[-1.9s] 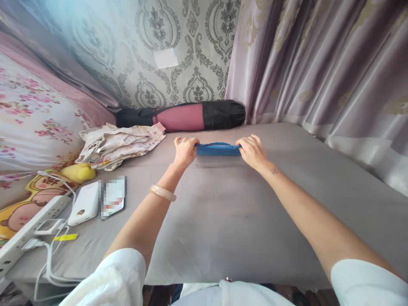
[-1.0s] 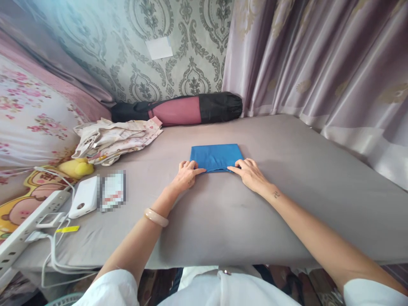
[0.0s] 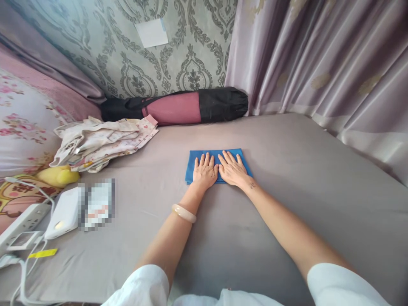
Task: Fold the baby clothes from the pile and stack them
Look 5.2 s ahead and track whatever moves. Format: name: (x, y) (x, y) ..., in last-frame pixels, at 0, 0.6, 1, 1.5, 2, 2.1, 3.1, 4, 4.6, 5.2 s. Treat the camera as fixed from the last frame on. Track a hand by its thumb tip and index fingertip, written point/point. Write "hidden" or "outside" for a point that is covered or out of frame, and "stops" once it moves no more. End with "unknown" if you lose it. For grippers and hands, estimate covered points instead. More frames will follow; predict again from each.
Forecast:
left hand: (217, 165)/(213, 156) (209, 162)/(207, 155) (208, 163)/(207, 157) (217, 166)/(213, 158) (224, 170)/(213, 159) (226, 171)/(214, 159) (222, 168)/(215, 159) (177, 155)/(180, 155) (173, 155)/(176, 155) (173, 154)/(176, 155)
right hand: (221, 166)/(219, 155) (212, 159)/(211, 149) (211, 160)/(211, 152) (221, 158)/(222, 149) (229, 154)/(232, 146) (229, 156)/(233, 148) (230, 158)/(235, 150) (207, 162)/(212, 152) (189, 159)/(193, 150) (189, 160)/(192, 151)

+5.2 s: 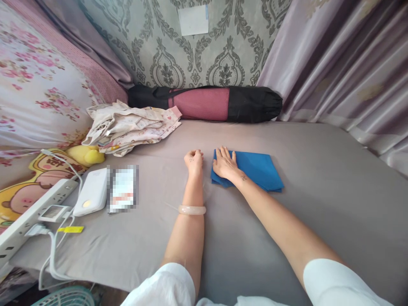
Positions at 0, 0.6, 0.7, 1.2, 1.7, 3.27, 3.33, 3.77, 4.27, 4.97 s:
blue folded garment: (247, 170) (247, 170) (247, 170) (247, 170) (247, 170) (247, 170) (247, 170) (246, 171) (249, 172) (320, 185)
left hand: (198, 151)/(201, 151) (199, 151)/(202, 151) (200, 151)/(203, 151) (217, 156)/(220, 153) (230, 161)/(230, 154) (220, 158)/(214, 154) (217, 158)/(212, 157) unknown
right hand: (214, 159)/(216, 149) (208, 162)/(213, 153) (209, 161)/(213, 152) (226, 162)/(230, 153) (243, 163)/(244, 153) (281, 164)/(274, 164) (282, 166)/(276, 168) (272, 164)/(273, 169) (272, 169)/(276, 171) (339, 177)/(346, 182)

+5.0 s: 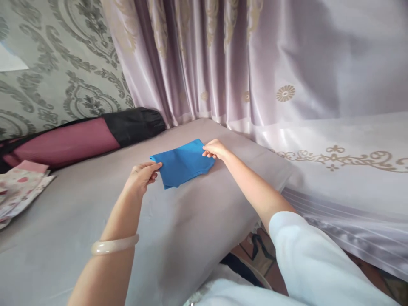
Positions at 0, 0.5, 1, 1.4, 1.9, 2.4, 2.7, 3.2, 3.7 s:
blue folded garment: (182, 163) (230, 153) (242, 151) stops
left hand: (163, 165)/(160, 166) (213, 157)/(209, 161) (226, 158)/(227, 161) (224, 161)/(224, 163) (228, 162)/(226, 166) (229, 161)/(228, 165) (230, 162)/(228, 166) (230, 163)/(227, 165) (203, 181)/(204, 181)
right hand: (202, 150)/(204, 151) (243, 138)/(243, 141) (257, 134)/(254, 140) (254, 139)/(253, 142) unknown

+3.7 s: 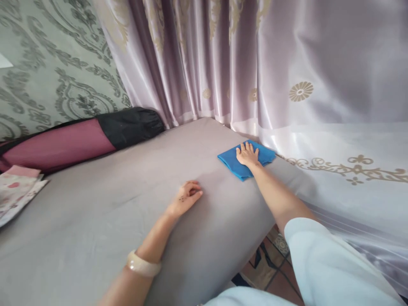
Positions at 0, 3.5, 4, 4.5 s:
left hand: (201, 192)/(202, 191) outside outside outside

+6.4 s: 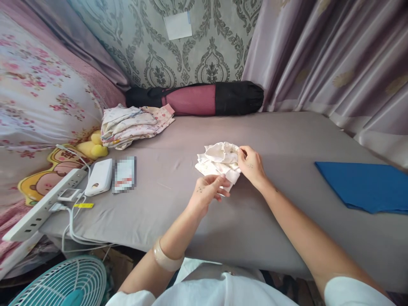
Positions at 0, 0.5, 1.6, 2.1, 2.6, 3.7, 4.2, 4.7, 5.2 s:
white patterned long-sleeve baby shirt: (219, 163) (223, 160) (224, 145) (236, 114) (231, 100) (225, 151) (233, 132) (230, 126) (233, 154)
left hand: (228, 172)/(226, 181) (223, 168)/(218, 171) (181, 81)/(176, 82) (192, 82)/(190, 84) (187, 72)/(186, 78) (195, 99)/(192, 99) (196, 88)/(190, 92) (187, 88)/(191, 88) (159, 101)/(166, 95)
right hand: (239, 150)/(236, 150) (249, 145)/(245, 145) (301, 80)/(305, 87) (287, 70)/(284, 80) (284, 66)/(281, 79) (283, 99)/(279, 107) (286, 83)/(281, 94) (287, 83)/(280, 85) (340, 95)/(317, 91)

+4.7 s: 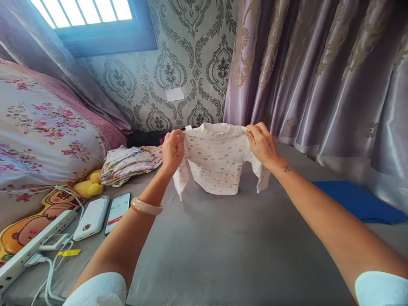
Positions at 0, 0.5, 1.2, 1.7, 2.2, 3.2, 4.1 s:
white patterned long-sleeve baby shirt: (215, 159) (216, 179) (219, 209) (218, 204) (215, 198) (215, 194) (215, 193)
left hand: (183, 136)/(185, 135) (168, 149)/(172, 145) (190, 172)/(192, 172) (194, 170)/(194, 171) (195, 168)/(195, 170) (179, 176)/(175, 180) (161, 172)/(161, 173)
right hand: (246, 131)/(244, 131) (264, 142)/(258, 138) (237, 169)/(236, 170) (232, 171)/(233, 172) (227, 167)/(227, 168) (246, 178)/(247, 181) (271, 175)/(269, 173)

